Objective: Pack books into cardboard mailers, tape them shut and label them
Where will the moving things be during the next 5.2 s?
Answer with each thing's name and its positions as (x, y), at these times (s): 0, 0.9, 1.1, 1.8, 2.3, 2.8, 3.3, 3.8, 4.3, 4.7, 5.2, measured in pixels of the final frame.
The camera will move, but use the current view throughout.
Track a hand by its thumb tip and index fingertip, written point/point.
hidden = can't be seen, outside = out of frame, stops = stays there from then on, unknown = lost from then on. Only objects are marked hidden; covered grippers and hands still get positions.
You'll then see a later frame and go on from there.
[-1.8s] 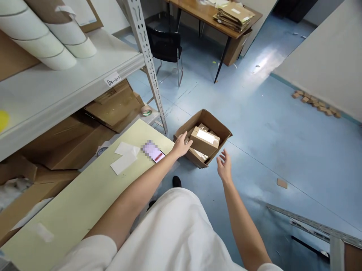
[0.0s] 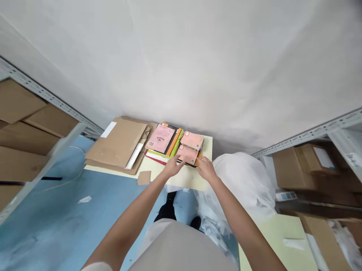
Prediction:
small pink book with tree picture: (192, 140) (192, 141) (192, 141) (189, 146) (208, 160) (273, 269) outside outside outside outside outside
right hand: (198, 167)/(196, 159) (193, 147)/(192, 145) (193, 148)/(192, 146) (193, 153)/(189, 151) (212, 165)/(213, 161) outside outside outside outside outside outside

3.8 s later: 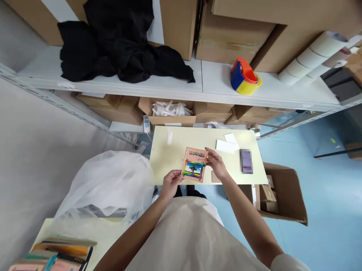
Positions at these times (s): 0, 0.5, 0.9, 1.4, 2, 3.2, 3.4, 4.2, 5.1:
small pink book with tree picture: (194, 164) (201, 161) (202, 158) (211, 160) (210, 162) (206, 164) (208, 162) (180, 150) (163, 135)
left hand: (183, 175)/(181, 173) (187, 168)/(191, 168) (188, 167)/(189, 165) (198, 172)/(196, 169) (203, 177)/(204, 173) (198, 169)/(196, 162) (198, 169)/(193, 158) (174, 158)/(172, 153) unknown
right hand: (208, 156)/(204, 149) (212, 152)/(211, 153) (212, 149)/(208, 144) (222, 149)/(219, 146) (215, 149)/(209, 145) (219, 166)/(214, 158) (221, 164)/(215, 160) (189, 154)/(187, 148) (170, 139)/(169, 135)

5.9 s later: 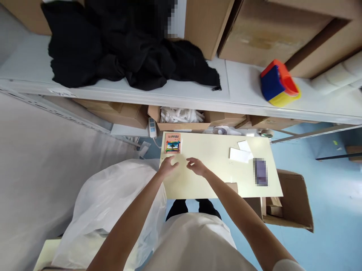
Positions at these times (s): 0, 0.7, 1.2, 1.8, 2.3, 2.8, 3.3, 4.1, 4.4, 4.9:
orange and blue tape dispenser with yellow tape: (279, 84) (279, 84) (275, 84) (262, 167) (247, 170) stops
left hand: (178, 164)/(176, 157) (274, 116)/(259, 104) unknown
right hand: (187, 167)/(185, 161) (302, 107)/(299, 103) (289, 88)/(282, 87) (269, 179)/(271, 170) (252, 179)/(254, 172) (254, 181)/(258, 172) (233, 180)/(227, 172) (146, 215)/(148, 214) (147, 213)/(144, 213) (144, 219)/(139, 215)

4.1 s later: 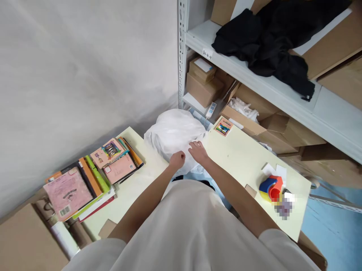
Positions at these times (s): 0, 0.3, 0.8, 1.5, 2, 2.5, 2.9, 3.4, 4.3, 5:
translucent white foam wrapping sheet: hidden hidden (186, 150) (180, 138) (191, 138) (196, 150) (217, 144) (265, 148) (230, 161) (226, 160)
left hand: (183, 157)/(185, 156) (184, 157)/(184, 153) (182, 152)/(180, 147) (181, 142)/(168, 130) (187, 144)/(180, 127) (168, 120)/(174, 116) (178, 122)/(187, 114) (242, 129)/(246, 129) (221, 141)/(222, 135) (223, 151)/(219, 141)
right hand: (192, 151)/(190, 152) (192, 150)/(187, 150) (189, 152)/(185, 149) (187, 126)/(185, 122) (195, 147)/(190, 132) (219, 123)/(214, 121) (256, 138)/(256, 137) (314, 162)/(311, 160) (259, 175)/(265, 169) (238, 156)/(244, 153)

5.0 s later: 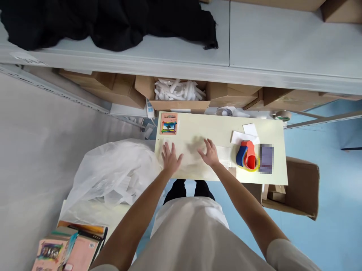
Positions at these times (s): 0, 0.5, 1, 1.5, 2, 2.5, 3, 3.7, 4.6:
small pink book with tree picture: (169, 123) (169, 124) (178, 125) (218, 162) (217, 161) (218, 161) (229, 161) (214, 157) (223, 156)
translucent white foam wrapping sheet: (192, 158) (193, 160) (193, 160) (193, 160) (194, 161) (195, 162) (208, 162) (200, 158) (211, 154)
left hand: (181, 154)/(173, 144) (165, 132)/(164, 131) (173, 131)/(173, 131) (208, 168)/(209, 160) (212, 173)/(214, 164) (212, 173)/(214, 164) (230, 172)/(229, 163) (203, 157)/(198, 153) (216, 161)/(220, 162)
right hand: (199, 150)/(204, 140) (174, 136)/(175, 129) (184, 132)/(187, 128) (225, 170)/(224, 165) (224, 170)/(227, 162) (221, 168)/(222, 163) (231, 171)/(232, 166) (211, 164)/(206, 160) (217, 165)/(218, 158)

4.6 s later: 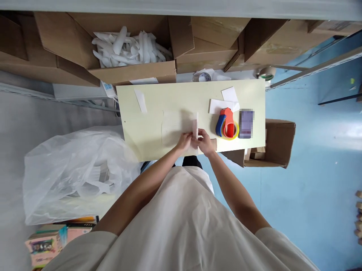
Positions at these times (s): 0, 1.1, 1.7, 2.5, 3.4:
small pink book with tree picture: (196, 129) (176, 133) (168, 134) (130, 104) (123, 107)
translucent white foam wrapping sheet: (184, 129) (177, 133) (169, 133) (132, 104) (123, 107)
right hand: (192, 140)/(194, 132) (178, 144)/(183, 136) (180, 146)/(184, 136) (153, 124)/(149, 112) (156, 142)/(154, 134)

